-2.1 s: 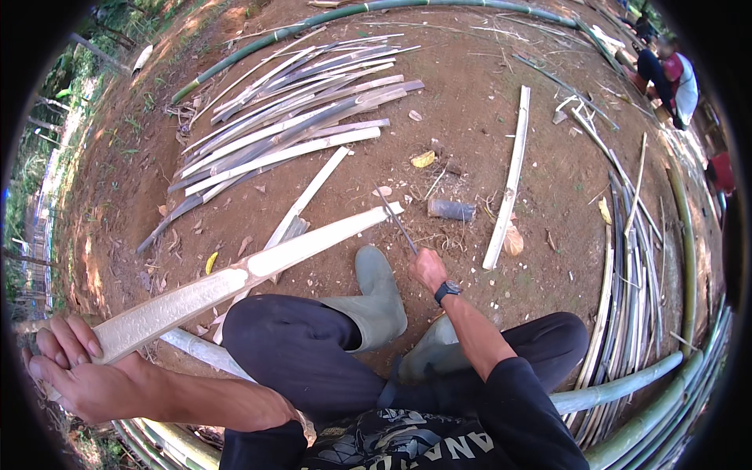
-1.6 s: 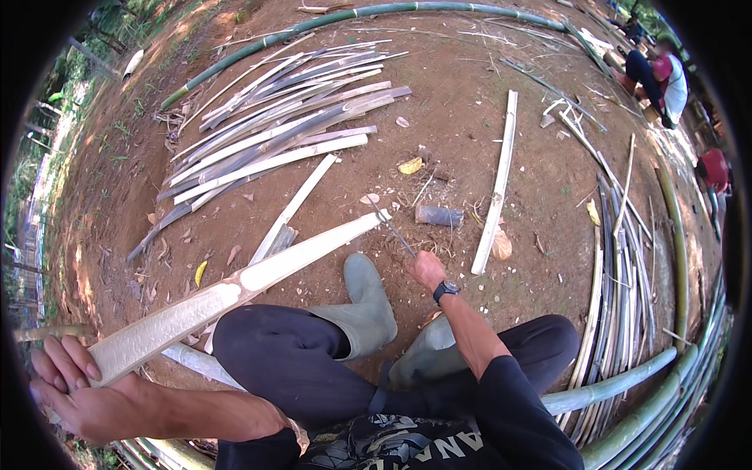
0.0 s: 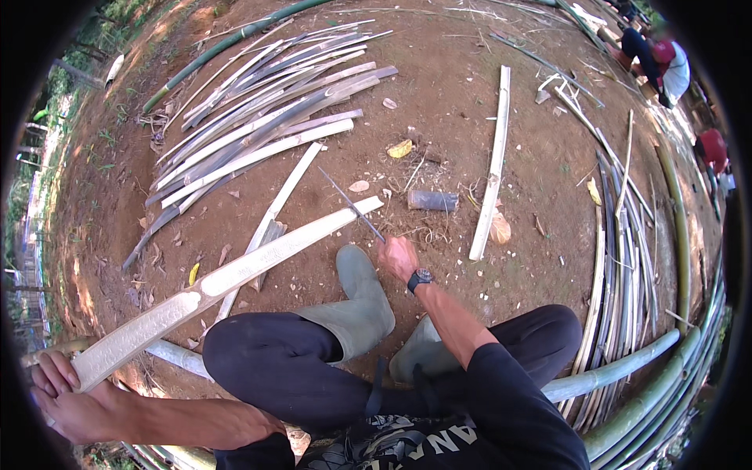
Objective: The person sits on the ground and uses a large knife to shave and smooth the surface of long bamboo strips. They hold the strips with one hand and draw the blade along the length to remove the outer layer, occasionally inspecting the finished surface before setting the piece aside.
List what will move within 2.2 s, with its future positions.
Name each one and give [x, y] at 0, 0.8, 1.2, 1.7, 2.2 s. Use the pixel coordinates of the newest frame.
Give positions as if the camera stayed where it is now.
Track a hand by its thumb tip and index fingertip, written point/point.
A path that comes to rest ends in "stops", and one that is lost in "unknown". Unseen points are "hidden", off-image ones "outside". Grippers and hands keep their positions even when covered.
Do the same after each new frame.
long split bamboo strip: [229, 276] [236, 268] [232, 268] [217, 278] [168, 304]
large knife with wooden handle: [360, 215] [394, 224] [393, 218] [338, 209] [369, 221]
right hand: [380, 241]/[387, 245] [395, 240]/[402, 247] [403, 242]/[407, 248] [364, 237]/[374, 242] [385, 253]/[394, 257]

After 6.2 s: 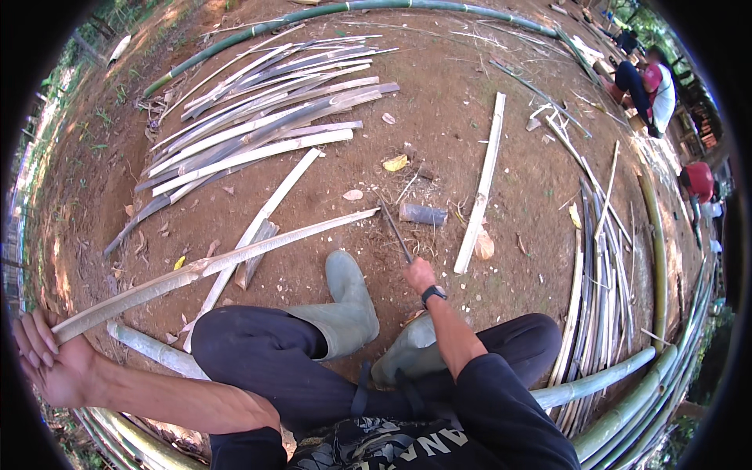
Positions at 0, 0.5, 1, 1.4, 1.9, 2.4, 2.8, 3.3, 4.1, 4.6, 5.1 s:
long split bamboo strip: hidden [203, 275] [186, 273] [188, 268] [176, 266] [129, 278] [112, 234] [323, 84] [287, 86] [376, 69] [468, 154]
large knife with wooden handle: [398, 235] [367, 236] [341, 220] [374, 236] [304, 227] [370, 205] [282, 157] [376, 173] [507, 227] [485, 245] [488, 244]
right hand: [406, 265]/[412, 269] [373, 261]/[381, 268] [354, 252]/[362, 260] [377, 257]/[384, 262] [339, 253]/[343, 255] [378, 233]/[384, 245] [289, 227]/[290, 196] [337, 216]/[359, 220] [470, 239]/[459, 240] [465, 234]/[456, 234] [466, 229]/[460, 230]

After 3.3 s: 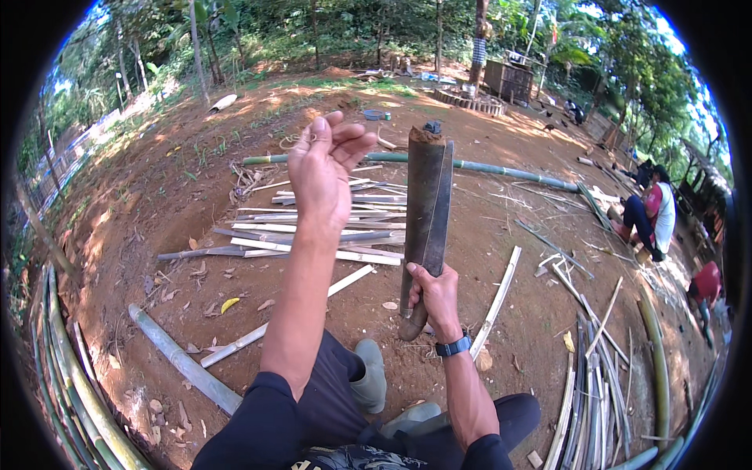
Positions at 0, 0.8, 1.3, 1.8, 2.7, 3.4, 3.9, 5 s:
long split bamboo strip: [421, 206] [411, 201] [442, 204] [467, 233] [399, 292] [376, 337] [365, 337] [348, 348]
large knife with wooden handle: [435, 241] [494, 289] [488, 325] [491, 327] [493, 335] [493, 357] [484, 360] [486, 372]
left hand: [321, 121]/[342, 116] [400, 143]/[398, 129] [442, 157]/[442, 151] [465, 194]/[465, 204] [405, 293]/[396, 297] [390, 332]/[384, 340] [375, 333]/[371, 341] [392, 339]/[387, 339]
right hand: [411, 265]/[419, 273] [475, 303]/[470, 306] [477, 321]/[471, 322] [479, 321]/[475, 321] [481, 336]/[477, 337] [487, 377]/[492, 381] [462, 349]/[468, 337] [470, 402]/[480, 402]

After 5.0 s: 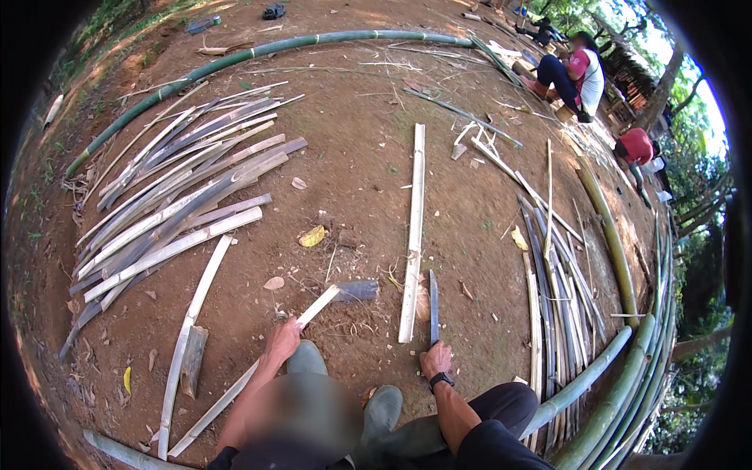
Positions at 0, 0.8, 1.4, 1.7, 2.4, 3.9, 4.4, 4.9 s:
long split bamboo strip: [259, 365] [254, 370] [263, 371] [262, 372] [278, 356] [266, 369] [257, 375] [258, 378]
large knife with wooden handle: [435, 320] [383, 272] [349, 284] [352, 286] [356, 288] [365, 276] [343, 277] [338, 277]
right hand: [427, 354]/[438, 346] [387, 307]/[390, 314] [359, 318]/[366, 326] [365, 326]/[371, 332] [366, 320]/[371, 329] [373, 306]/[377, 314] [359, 306]/[366, 311] [354, 305]/[361, 310]

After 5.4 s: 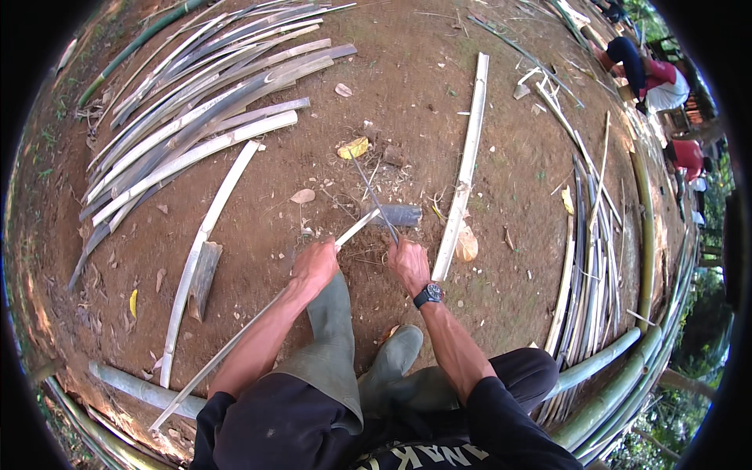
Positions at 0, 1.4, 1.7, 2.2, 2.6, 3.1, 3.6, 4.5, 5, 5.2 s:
long split bamboo strip: [273, 302] [274, 303] [273, 301] [272, 298] [275, 293] [274, 297] [273, 294] [268, 291] [270, 293] [265, 283]
left hand: [335, 249]/[330, 251] [334, 247]/[329, 249] [334, 247]/[327, 248] [332, 247]/[325, 249] [330, 247]/[324, 248] [330, 248]/[324, 250] [329, 248]/[324, 248] [328, 241]/[316, 238] [334, 242]/[332, 234] [336, 229]/[335, 244]

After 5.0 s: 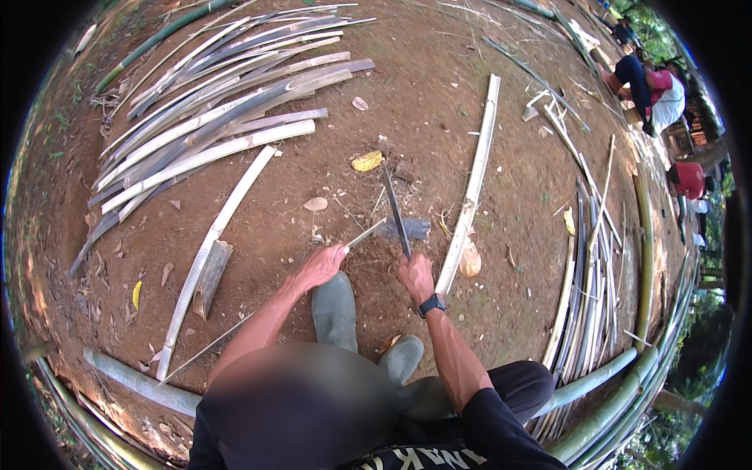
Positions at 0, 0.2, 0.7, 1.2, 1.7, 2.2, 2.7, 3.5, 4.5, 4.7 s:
long split bamboo strip: [280, 295] [276, 284] [276, 281] [281, 282] [256, 266] [254, 265] [252, 265] [256, 273] [261, 279] [261, 278]
left hand: [348, 251]/[345, 243] [351, 238]/[348, 252] [339, 236]/[342, 257] [342, 236]/[342, 254] [347, 236]/[334, 241] [349, 236]/[335, 243] [351, 237]/[335, 244] [348, 242]/[335, 247] stops

